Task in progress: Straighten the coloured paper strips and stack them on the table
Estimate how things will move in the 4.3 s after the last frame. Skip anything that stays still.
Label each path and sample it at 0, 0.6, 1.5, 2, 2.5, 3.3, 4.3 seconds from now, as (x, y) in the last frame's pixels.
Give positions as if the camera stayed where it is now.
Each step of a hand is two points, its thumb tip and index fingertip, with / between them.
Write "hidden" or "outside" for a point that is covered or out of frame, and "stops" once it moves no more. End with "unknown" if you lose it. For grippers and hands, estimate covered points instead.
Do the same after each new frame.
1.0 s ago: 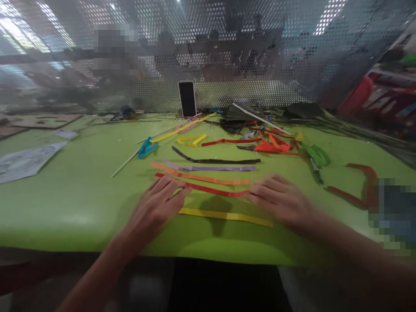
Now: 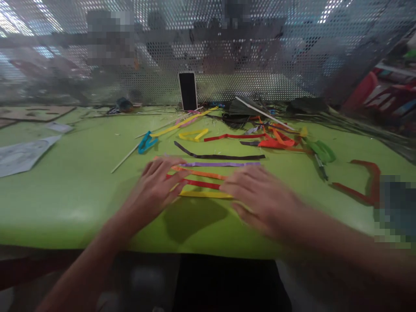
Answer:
red paper strip: (209, 185) (213, 185) (213, 185) (213, 185) (213, 185) (214, 184) (215, 177)
yellow paper strip: (208, 195) (207, 193) (207, 193) (207, 193) (210, 194) (211, 189) (216, 183)
black paper strip: (217, 157) (210, 158) (211, 159) (212, 159) (214, 160) (213, 164) (218, 168)
purple paper strip: (211, 165) (211, 165) (211, 165) (211, 165) (219, 164) (222, 169) (219, 172)
left hand: (184, 180)/(191, 173) (182, 150)/(182, 149) (179, 149)/(182, 150) (174, 137)/(177, 139) (210, 199)/(223, 162) (211, 192)/(220, 170) (214, 182)/(218, 172)
right hand: (233, 200)/(222, 193) (228, 157)/(224, 159) (246, 149)/(242, 152) (242, 150)/(238, 152) (247, 142)/(243, 144) (247, 143)/(242, 145) (235, 183)/(234, 184)

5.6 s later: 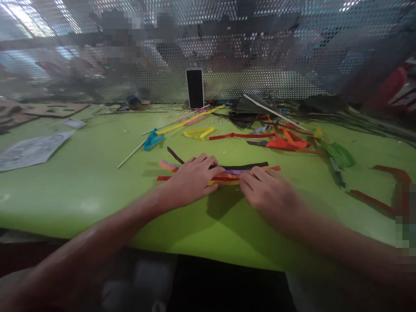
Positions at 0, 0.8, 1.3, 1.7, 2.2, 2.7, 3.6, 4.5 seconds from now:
red paper strip: (218, 179) (210, 181) stops
black paper strip: (222, 167) (213, 168) stops
purple paper strip: (226, 172) (213, 172) stops
green paper strip: (339, 154) (339, 154) (339, 154) (339, 154) (339, 152) (369, 109) (250, 110) (237, 134)
left hand: (219, 183)/(223, 172) (193, 158)/(195, 154) (161, 121)/(163, 129) (157, 126)/(156, 130) (158, 129)/(157, 133) (156, 127)/(157, 131) (205, 130)/(197, 137) (196, 123)/(198, 128)
right hand: (250, 184)/(245, 185) (228, 228)/(222, 226) (327, 119)/(319, 113) (315, 124)/(307, 122) (318, 130)/(311, 128) (360, 118)/(357, 121) (233, 121)/(227, 119) (228, 148)/(224, 150)

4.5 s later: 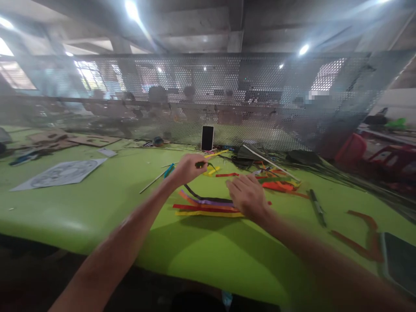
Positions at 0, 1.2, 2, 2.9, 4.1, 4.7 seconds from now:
green paper strip: (237, 176) (245, 167) (229, 169) (243, 163) (209, 172) (208, 169)
left hand: (208, 165)/(208, 168) (224, 175)/(227, 176) (212, 166)/(217, 163) (212, 161)/(215, 156) (235, 184)/(234, 185) (234, 186)/(236, 188)
right hand: (230, 185)/(226, 186) (248, 181)/(253, 189) (245, 191)/(245, 197) (259, 171)/(254, 166) (242, 185)/(238, 186) (243, 190)/(236, 190)

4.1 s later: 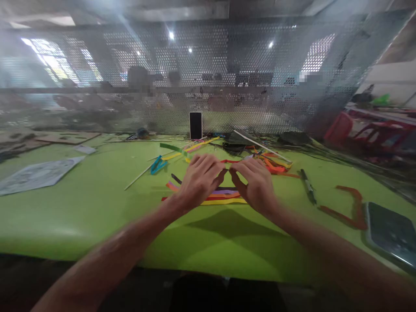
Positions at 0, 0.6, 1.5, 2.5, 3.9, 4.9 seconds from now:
green paper strip: (195, 159) (192, 155) (222, 163) (225, 174) (225, 173) (226, 168)
left hand: (225, 170)/(225, 171) (224, 172)/(226, 173) (221, 166)/(221, 161) (224, 173)/(222, 179) (225, 175)/(221, 179) (223, 171)/(226, 170)
right hand: (233, 170)/(229, 172) (234, 176)/(227, 176) (238, 166)/(235, 167) (231, 177)/(230, 185) (232, 178)/(229, 184) (234, 175)/(231, 179)

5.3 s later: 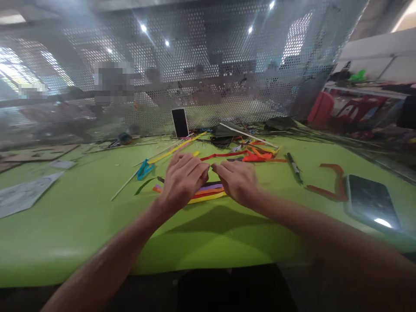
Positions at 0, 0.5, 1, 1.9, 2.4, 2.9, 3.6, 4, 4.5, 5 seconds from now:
green paper strip: (211, 166) (210, 168) (209, 166) (211, 166) (209, 170) (209, 171) (210, 161) (210, 157) (210, 153) (208, 159)
left hand: (208, 168)/(209, 170) (207, 168)/(208, 174) (207, 168)/(207, 171) (206, 168)/(208, 170) (207, 172)/(205, 178) (207, 172)/(206, 178) (199, 167)/(200, 164) (191, 160)/(194, 160) (189, 156)/(185, 164) (180, 160)/(175, 166)
right hand: (220, 170)/(217, 174) (218, 173)/(216, 177) (218, 170)/(217, 175) (219, 167)/(219, 172) (215, 176)/(215, 182) (218, 176)/(217, 181) (223, 161)/(222, 162) (231, 152)/(231, 156) (242, 149)/(243, 151) (244, 157)/(236, 154)

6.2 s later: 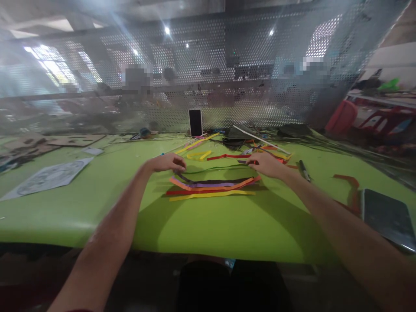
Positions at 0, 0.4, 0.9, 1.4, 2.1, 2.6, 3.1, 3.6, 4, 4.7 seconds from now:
green paper strip: (216, 166) (216, 164) (221, 153) (229, 222) (207, 152) (211, 161) (215, 171) (216, 172) (215, 172) (211, 170)
left hand: (185, 171)/(185, 170) (187, 164)/(188, 165) (184, 157)/(189, 154) (204, 165)/(211, 172) (189, 141)/(186, 147) (194, 158)/(190, 161) (192, 162)/(189, 163) (189, 164)/(188, 163) (191, 162)/(189, 162) (191, 161)/(189, 161)
right hand: (250, 164)/(245, 166) (251, 164)/(245, 165) (252, 150)/(252, 146) (213, 155)/(200, 143) (233, 165)/(236, 168) (244, 164)/(251, 166) (243, 167)/(252, 171) (246, 170)/(250, 172) (232, 166)/(231, 168) (211, 192)/(217, 187)

